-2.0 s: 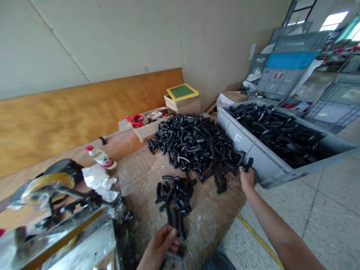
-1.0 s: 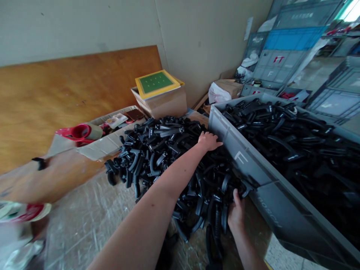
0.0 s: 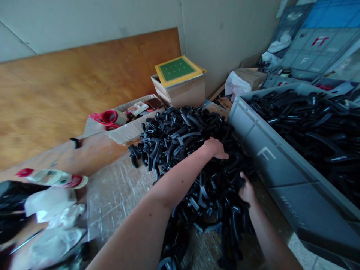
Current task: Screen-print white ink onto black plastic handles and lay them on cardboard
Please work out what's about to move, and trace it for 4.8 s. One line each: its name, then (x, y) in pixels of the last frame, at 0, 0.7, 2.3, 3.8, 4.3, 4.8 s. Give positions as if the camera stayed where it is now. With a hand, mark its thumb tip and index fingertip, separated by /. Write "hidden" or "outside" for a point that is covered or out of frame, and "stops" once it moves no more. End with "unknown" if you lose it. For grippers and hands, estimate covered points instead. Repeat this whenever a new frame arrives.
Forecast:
bunch of black plastic handles: (217, 187) (179, 237) outside hidden hidden hidden
left hand: (227, 158)/(218, 151) (166, 206)/(169, 200) (126, 216)/(129, 218) outside unknown
right hand: (241, 172)/(237, 167) (189, 219)/(186, 191) (167, 269)/(175, 233) outside outside outside

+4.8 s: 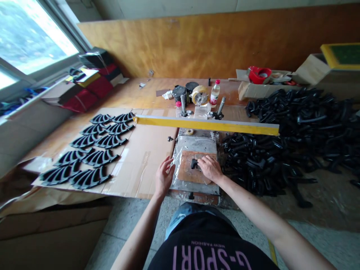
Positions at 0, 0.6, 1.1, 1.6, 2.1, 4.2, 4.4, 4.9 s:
screen-printing frame with yellow edge: (205, 125) (207, 123) (201, 161) (196, 163) stops
clear squeegee: (201, 113) (201, 113) (201, 113) (195, 160) (195, 164) (199, 141) (199, 141) (198, 160)
black plastic handle: (197, 164) hidden hidden hidden hidden (157, 164) stops
left hand: (174, 166)/(173, 160) (152, 122)/(164, 124) unknown
right hand: (199, 164)/(199, 165) (189, 173)/(187, 161) (223, 148)/(222, 147) (199, 162)/(197, 164) (196, 167)/(193, 165) (222, 148)/(220, 142) (205, 145)/(206, 135) (202, 166)/(198, 167)

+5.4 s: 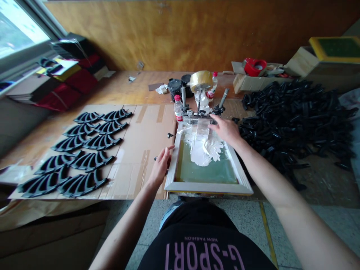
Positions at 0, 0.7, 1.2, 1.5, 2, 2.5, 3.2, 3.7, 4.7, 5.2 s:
screen-printing frame with yellow edge: (206, 147) (222, 114) (222, 114) (222, 114) (222, 114) (210, 150) (202, 157) (203, 158) (206, 116) (206, 116)
clear squeegee: (203, 127) (203, 127) (203, 127) (203, 127) (203, 127) (203, 127) (207, 161) (200, 138) (204, 103) (204, 103)
black plastic handle: hidden (196, 163) (194, 165) (170, 159) (151, 164) (153, 165) stops
black plastic handle: hidden hidden hidden (230, 150) (200, 157) hidden hidden hidden (149, 166) (149, 169)
black plastic handle: hidden hidden hidden hidden hidden hidden hidden hidden (231, 151) (209, 157)
right hand: (212, 126)/(213, 117) (196, 168)/(195, 170) (234, 153)/(228, 152) (230, 152)/(228, 148) (204, 159)/(198, 157) (234, 136)/(230, 133) (209, 162)/(205, 165) (200, 146)/(196, 137) (231, 157)/(223, 156) (213, 155)/(210, 152)

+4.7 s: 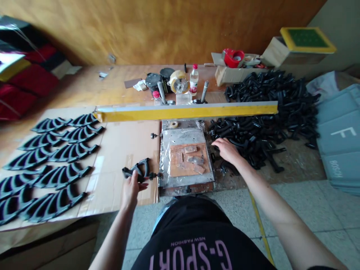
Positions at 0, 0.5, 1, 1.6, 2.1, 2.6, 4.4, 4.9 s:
screen-printing frame with yellow edge: (188, 112) (188, 112) (192, 154) (189, 154) (189, 154) (207, 115) (192, 152) (189, 153)
clear squeegee: (183, 99) (183, 99) (183, 99) (186, 164) (184, 159) (176, 103) (176, 103) (183, 161)
black plastic handle: (216, 146) (194, 154) hidden hidden hidden (121, 184) stops
left hand: (140, 172)/(145, 177) (141, 146)/(145, 152) (152, 157)/(156, 152) (164, 166)/(163, 160) (164, 165)/(162, 159) (129, 125)/(145, 121) (149, 157)/(157, 153) (165, 167)/(162, 161)
right hand: (217, 151)/(209, 151) (199, 152)/(196, 149) (213, 139)/(209, 138) (192, 161)/(189, 163) (186, 160)/(182, 158) (204, 137)/(206, 138) unknown

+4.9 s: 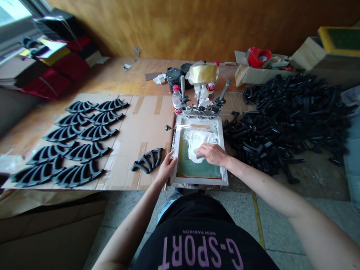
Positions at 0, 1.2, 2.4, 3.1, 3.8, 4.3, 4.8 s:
screen-printing frame with yellow edge: (199, 149) (228, 107) (183, 109) stops
clear squeegee: (200, 152) (204, 96) stops
black plastic handle: (159, 155) hidden (155, 150) (157, 151) (157, 153) (148, 119) (147, 97)
black plastic handle: (153, 158) hidden (147, 152) (149, 152) (149, 152) (139, 116) (140, 96)
black plastic handle: (147, 161) (147, 161) (134, 153) (135, 152) (136, 151) (128, 113) (133, 94)
black plastic handle: (139, 166) (139, 166) (133, 156) (133, 155) (132, 153) (124, 114) (129, 95)
black plastic handle: hidden (200, 150) (120, 159) (121, 159) (121, 158) (115, 115) (123, 95)
left hand: (177, 158)/(174, 152) (159, 111)/(171, 111) (135, 158)/(136, 166) (153, 161)/(149, 155) (151, 162)/(148, 156) (143, 127)/(142, 121) (144, 104)/(142, 101)
right hand: (203, 153)/(200, 154) (208, 150)/(211, 150) (152, 164)/(154, 159) (156, 165)/(158, 160) (156, 166)/(158, 161) (158, 166)/(149, 150) (157, 159)/(151, 152)

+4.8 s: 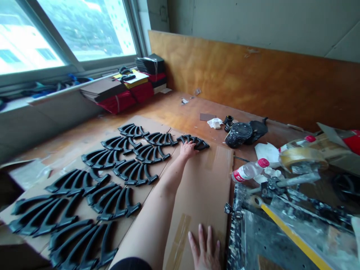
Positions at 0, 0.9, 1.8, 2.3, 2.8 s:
screen-printing frame with yellow edge: (304, 232) (304, 232) (304, 232) (304, 232) outside
black plastic handle: (193, 141) (199, 149) stops
black plastic handle: (188, 140) (193, 147) stops
black plastic handle: (183, 140) (188, 148) stops
left hand: (197, 151)/(195, 145) (188, 204)/(185, 191) outside outside outside
right hand: (194, 254)/(189, 233) outside outside outside outside

